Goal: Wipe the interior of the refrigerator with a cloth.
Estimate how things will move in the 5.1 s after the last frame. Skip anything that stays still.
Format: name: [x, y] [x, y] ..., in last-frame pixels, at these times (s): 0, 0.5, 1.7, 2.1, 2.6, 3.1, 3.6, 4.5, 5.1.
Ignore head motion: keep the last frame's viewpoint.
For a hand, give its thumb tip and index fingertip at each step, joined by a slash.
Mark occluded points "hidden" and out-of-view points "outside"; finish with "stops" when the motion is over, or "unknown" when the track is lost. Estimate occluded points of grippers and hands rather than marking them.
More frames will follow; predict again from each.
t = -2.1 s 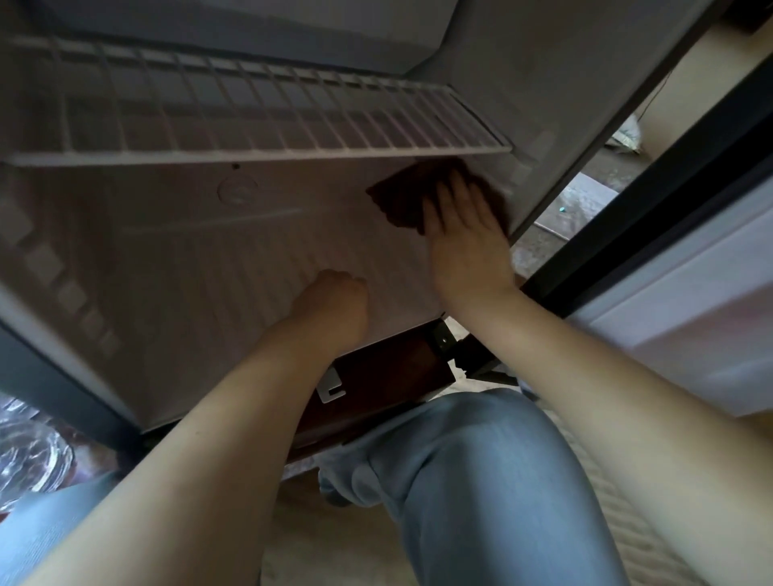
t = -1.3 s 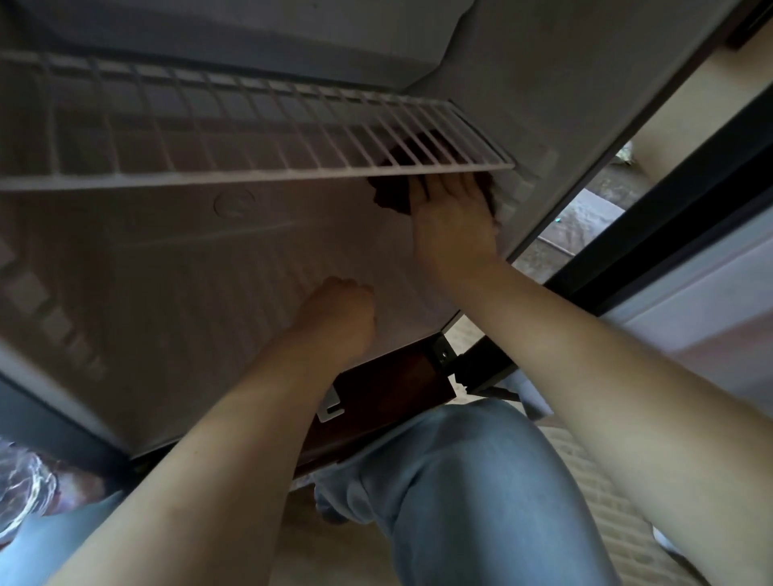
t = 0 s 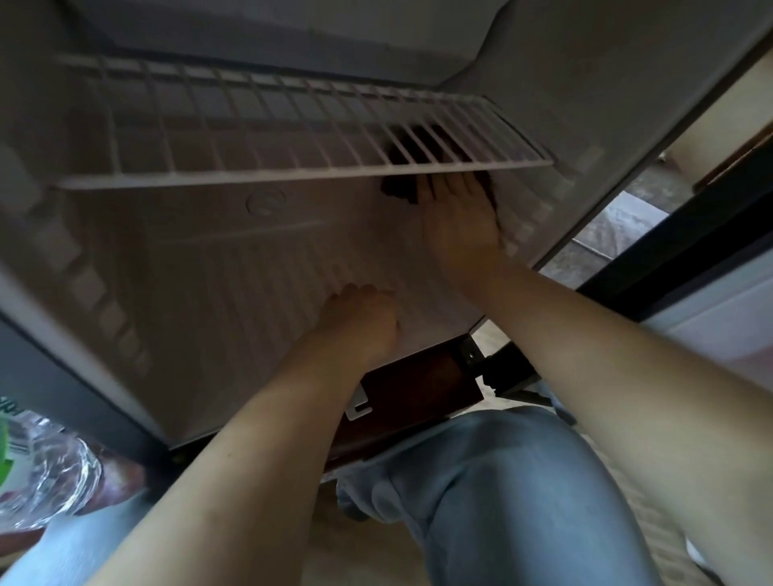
dark brown cloth: [425, 163] [426, 268] [429, 250] [439, 255] [397, 245] [336, 260] [366, 231] [366, 201] [271, 207]
left hand: [393, 314]/[386, 302] [366, 311]/[363, 299] [387, 309]/[376, 299] [393, 304]/[382, 290] [378, 297]/[365, 285] [308, 273]/[299, 265] [322, 289]/[315, 268] [327, 291]/[319, 273] [290, 287]/[271, 276]
right hand: [438, 206]/[434, 180] [427, 295]/[423, 266] [448, 264]/[448, 239] [485, 290]/[473, 250] [415, 271]/[413, 239] [337, 272]/[351, 230] [374, 239]/[383, 218] [358, 228]/[389, 199] [290, 215]/[282, 190]

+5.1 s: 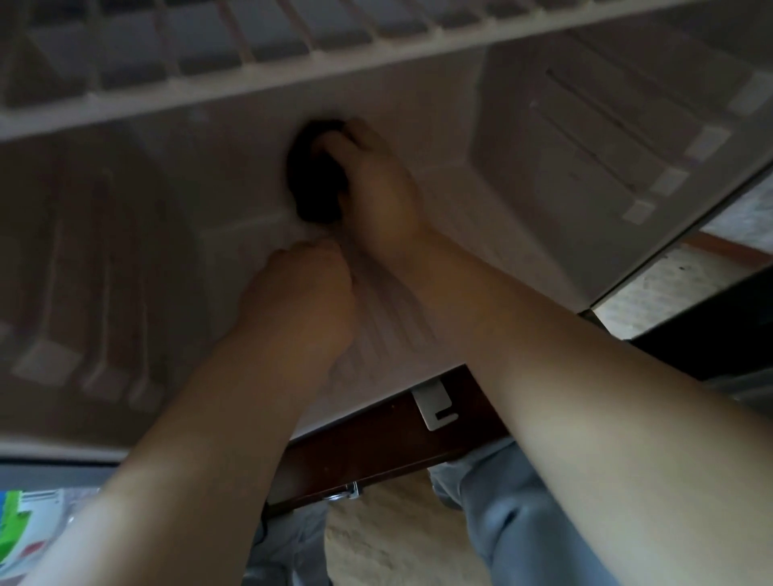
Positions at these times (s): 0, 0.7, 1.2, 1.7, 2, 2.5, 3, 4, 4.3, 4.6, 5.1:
dark brown cloth: [316, 172] [347, 165] hidden outside outside outside [478, 81] [493, 157] [469, 77] [486, 169] [497, 130]
left hand: [346, 269]/[325, 257] [344, 271]/[345, 246] unknown
right hand: [340, 178]/[327, 148] [385, 162]/[365, 122] unknown

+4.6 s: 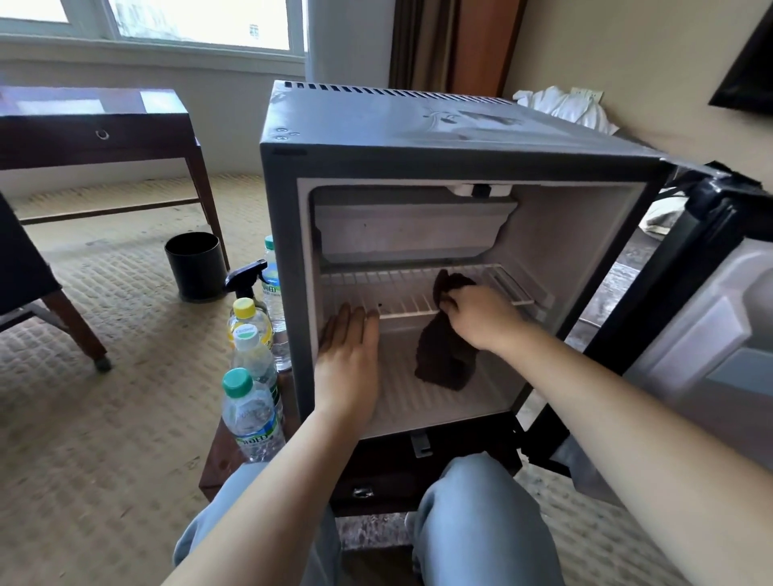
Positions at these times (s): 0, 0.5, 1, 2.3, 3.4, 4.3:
dark brown cloth: [444, 338] [446, 330] [461, 307] [482, 314] [487, 326] [454, 301]
left hand: [361, 365]/[366, 322] [361, 369]/[366, 325] [376, 343]/[370, 324] [436, 288]/[429, 265] [437, 286]/[428, 262] [429, 286]/[421, 266]
right hand: [446, 297]/[447, 304] [454, 307]/[447, 296] [506, 259]/[495, 274] [474, 273]/[466, 267] [498, 299]/[492, 290] [453, 275]/[447, 264]

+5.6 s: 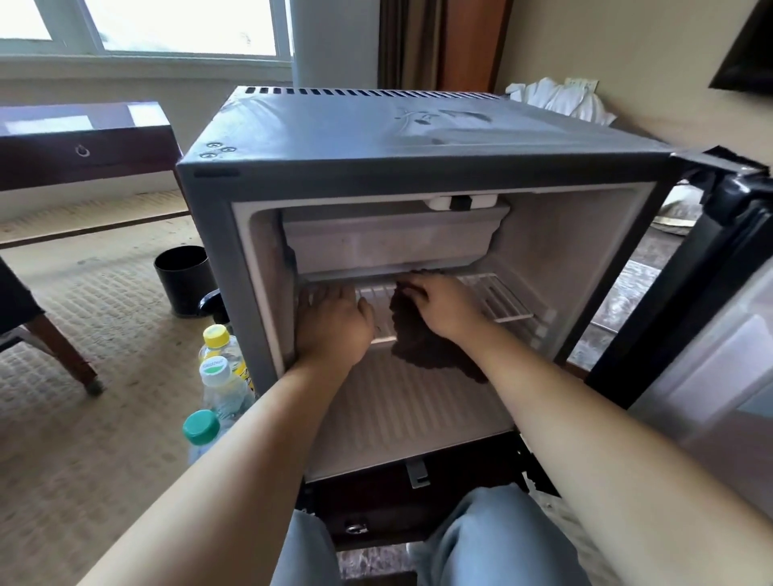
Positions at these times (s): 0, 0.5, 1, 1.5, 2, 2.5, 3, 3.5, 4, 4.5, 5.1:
dark brown cloth: [423, 332] [422, 292] [398, 316] [404, 327] [401, 329] [404, 313] [420, 314] [372, 356] [351, 343] [338, 342] [330, 368]
left hand: [360, 299]/[345, 288] [361, 300]/[345, 290] [357, 297]/[344, 294] [357, 300]/[347, 290] [356, 299]/[343, 294] [356, 299]/[345, 288] [363, 358]/[361, 319] [277, 348]/[236, 316] [265, 238]/[180, 180] [261, 239]/[182, 184] [261, 239]/[188, 178]
right hand: [408, 287]/[397, 278] [431, 225]/[436, 216] [414, 329]/[387, 308] [416, 331]/[388, 314] [419, 344]/[389, 322] [409, 290]/[396, 274] [431, 290]/[424, 260] [373, 333]/[361, 317] [356, 348]/[355, 323] [350, 314]/[340, 306] [304, 354]/[313, 320]

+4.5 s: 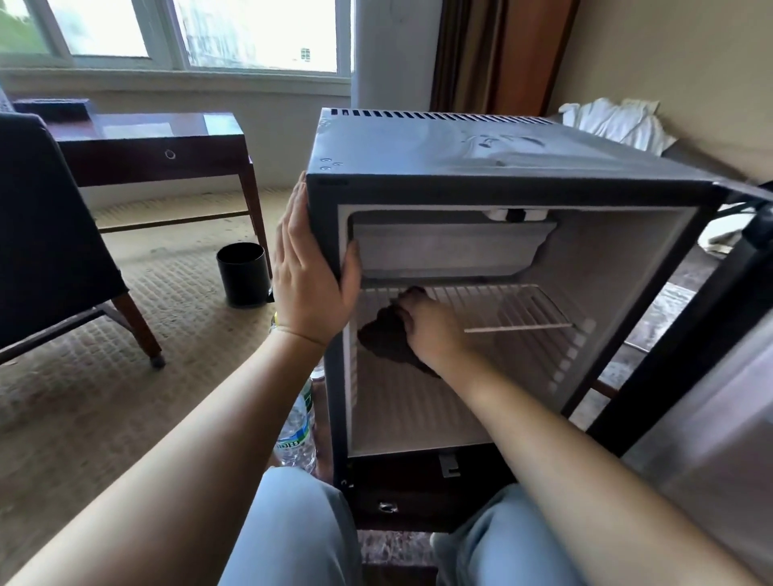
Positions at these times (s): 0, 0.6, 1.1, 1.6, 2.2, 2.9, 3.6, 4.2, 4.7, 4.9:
dark brown cloth: [390, 332] [383, 353] [398, 355] [425, 311] [391, 305] [374, 294] [383, 360] [436, 431] [449, 464] [438, 460]
left hand: [348, 235]/[296, 189] [348, 235]/[304, 184] [350, 236]/[301, 189] [351, 238]/[305, 188] [348, 238]/[300, 191] [349, 243]/[298, 194] [333, 407]/[334, 378] [419, 432]/[406, 425] [342, 426]/[349, 425] [324, 426]/[335, 425]
right hand: [403, 308]/[393, 301] [363, 337]/[370, 310] [392, 301]/[377, 283] [454, 255]/[442, 238] [382, 317]/[373, 303] [367, 289]/[359, 273] [396, 367]/[371, 350] [457, 383]/[450, 364] [524, 372]/[526, 371] [513, 389]/[518, 383]

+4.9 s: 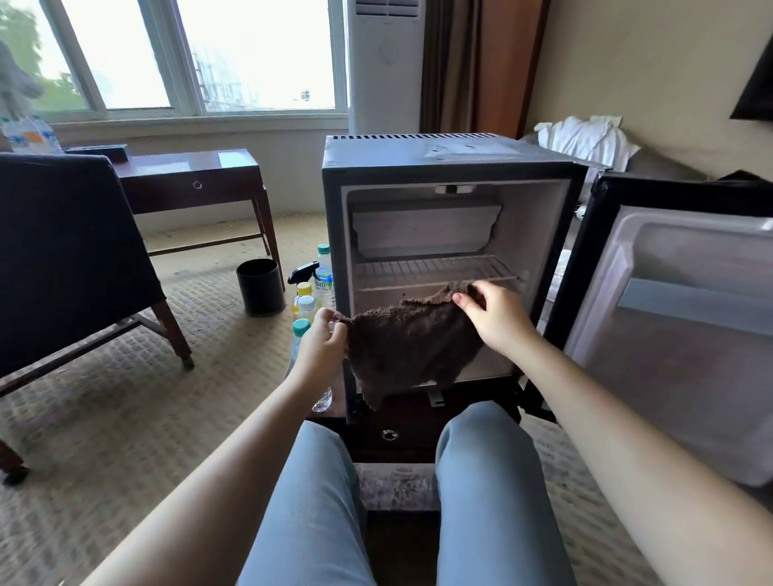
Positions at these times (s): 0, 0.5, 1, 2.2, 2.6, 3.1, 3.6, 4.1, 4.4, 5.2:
dark brown cloth: [411, 343] [413, 345] [419, 346] [417, 358] [409, 367] [408, 358] [407, 306] [361, 212] [363, 265] [357, 212]
left hand: [338, 325]/[345, 325] [355, 295]/[354, 304] [343, 330]/[360, 317] [354, 318]/[351, 313] [355, 368]/[363, 346] [349, 343]/[339, 346] [382, 303]/[400, 290] [346, 199]/[324, 161] [349, 192]/[332, 163] [343, 190]/[333, 164]
right hand: [454, 293]/[461, 295] [459, 292]/[464, 289] [475, 309]/[460, 303] [477, 325]/[490, 305] [451, 360]/[453, 334] [459, 346]/[469, 348] [404, 308]/[410, 294] [348, 212]/[347, 203] [363, 274]/[356, 267] [357, 209]/[347, 207]

